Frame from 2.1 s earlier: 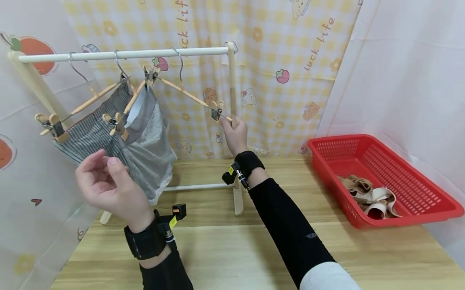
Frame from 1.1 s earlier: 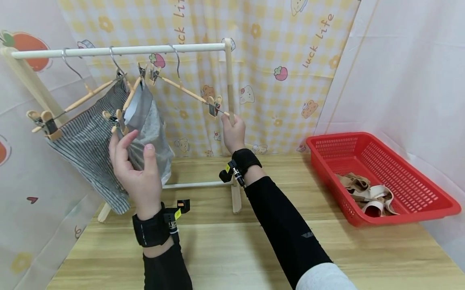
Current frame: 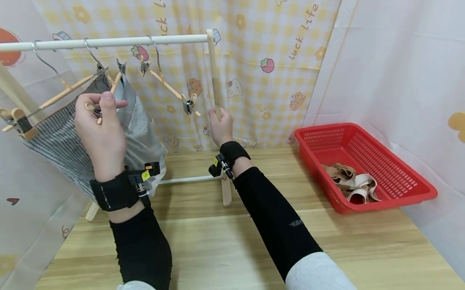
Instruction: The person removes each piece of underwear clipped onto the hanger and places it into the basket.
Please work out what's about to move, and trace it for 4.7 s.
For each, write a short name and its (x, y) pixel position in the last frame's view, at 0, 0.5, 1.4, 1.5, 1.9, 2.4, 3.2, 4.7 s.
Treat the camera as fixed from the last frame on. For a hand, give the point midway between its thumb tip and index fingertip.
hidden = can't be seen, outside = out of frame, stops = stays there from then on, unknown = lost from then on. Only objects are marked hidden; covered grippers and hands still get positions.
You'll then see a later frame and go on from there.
wooden clip hanger: (113, 87) (105, 79) (109, 87) (112, 94) (114, 108) (130, 128) (144, 139) (176, 157)
plain gray underwear: (139, 135) (132, 132) (139, 133) (143, 139) (140, 147) (148, 166) (142, 180) (167, 189)
left hand: (102, 95) (105, 95) (110, 126) (114, 136) (104, 151) (105, 156) (101, 168) (112, 177)
right hand: (210, 115) (210, 115) (210, 115) (211, 115) (210, 115) (211, 115) (218, 118) (257, 135)

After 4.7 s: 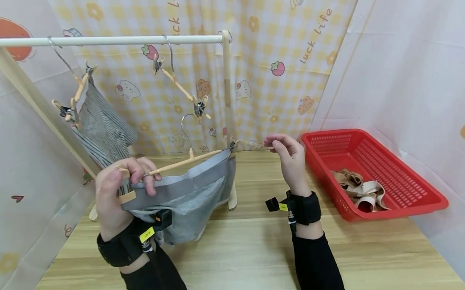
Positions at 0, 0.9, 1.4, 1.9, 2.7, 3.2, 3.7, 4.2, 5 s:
wooden clip hanger: (190, 160) (229, 166) (240, 165) (242, 166) (241, 168) (241, 168) (241, 166) (241, 165) (237, 167)
plain gray underwear: (189, 196) (229, 201) (240, 203) (242, 205) (242, 208) (241, 207) (240, 203) (241, 201) (237, 206)
left hand: (125, 179) (158, 164) (162, 167) (164, 167) (163, 166) (164, 166) (164, 165) (165, 165) (157, 169)
right hand: (268, 139) (297, 151) (316, 155) (321, 158) (316, 161) (319, 160) (317, 156) (317, 155) (304, 158)

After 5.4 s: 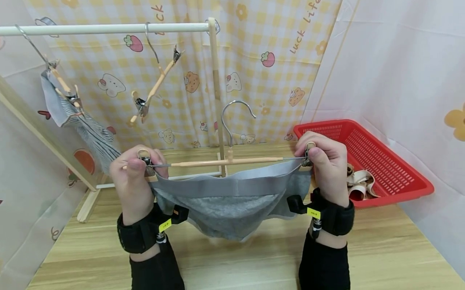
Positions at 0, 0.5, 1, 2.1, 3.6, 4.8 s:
wooden clip hanger: (230, 162) (232, 163) (232, 163) (232, 159) (236, 159) (240, 158)
plain gray underwear: (230, 203) (232, 204) (230, 207) (202, 222) (203, 224) (204, 226)
left hand: (146, 166) (148, 165) (148, 165) (149, 164) (161, 162) (166, 162)

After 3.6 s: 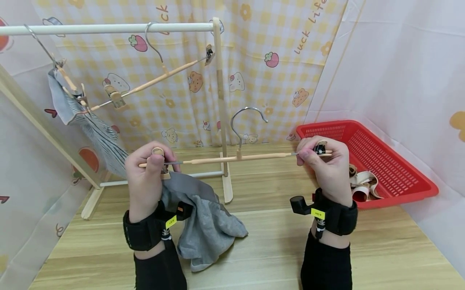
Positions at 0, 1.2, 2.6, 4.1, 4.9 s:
left hand: (164, 160) (170, 161) (176, 162) stops

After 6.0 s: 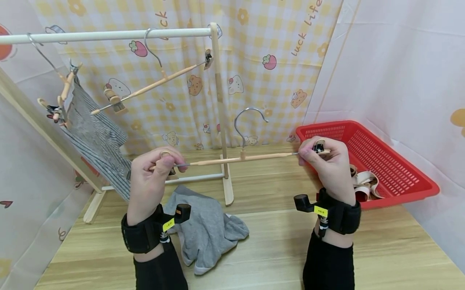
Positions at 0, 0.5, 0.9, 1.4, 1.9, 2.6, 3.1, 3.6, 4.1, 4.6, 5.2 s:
wooden clip hanger: (243, 159) (237, 160) (239, 160) (239, 161) (242, 162) (243, 163) (242, 162) (243, 161) (239, 160) (228, 154) (228, 155)
left hand: (175, 162) (174, 159) (176, 158) (175, 161) (183, 164) (181, 165) (183, 168) (185, 167) (178, 165) (165, 161) (165, 161)
right hand: (299, 151) (293, 154) (301, 151) (301, 155) (306, 159) (294, 162) (294, 161) (297, 156) (292, 154) (306, 134) (270, 140)

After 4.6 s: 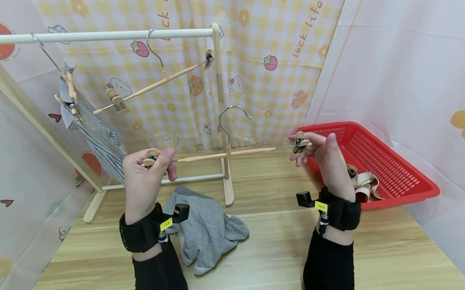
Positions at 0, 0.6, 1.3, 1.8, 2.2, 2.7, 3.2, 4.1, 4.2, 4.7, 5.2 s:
plain gray underwear: (208, 229) (208, 229) (208, 229) (208, 229) (203, 230) (203, 236) (213, 226) (240, 192) (243, 188) (257, 180) (278, 163)
right hand: (307, 135) (271, 140) (212, 179) (194, 208) (192, 215) (193, 224) (207, 213) (238, 176) (242, 171) (263, 165) (289, 149)

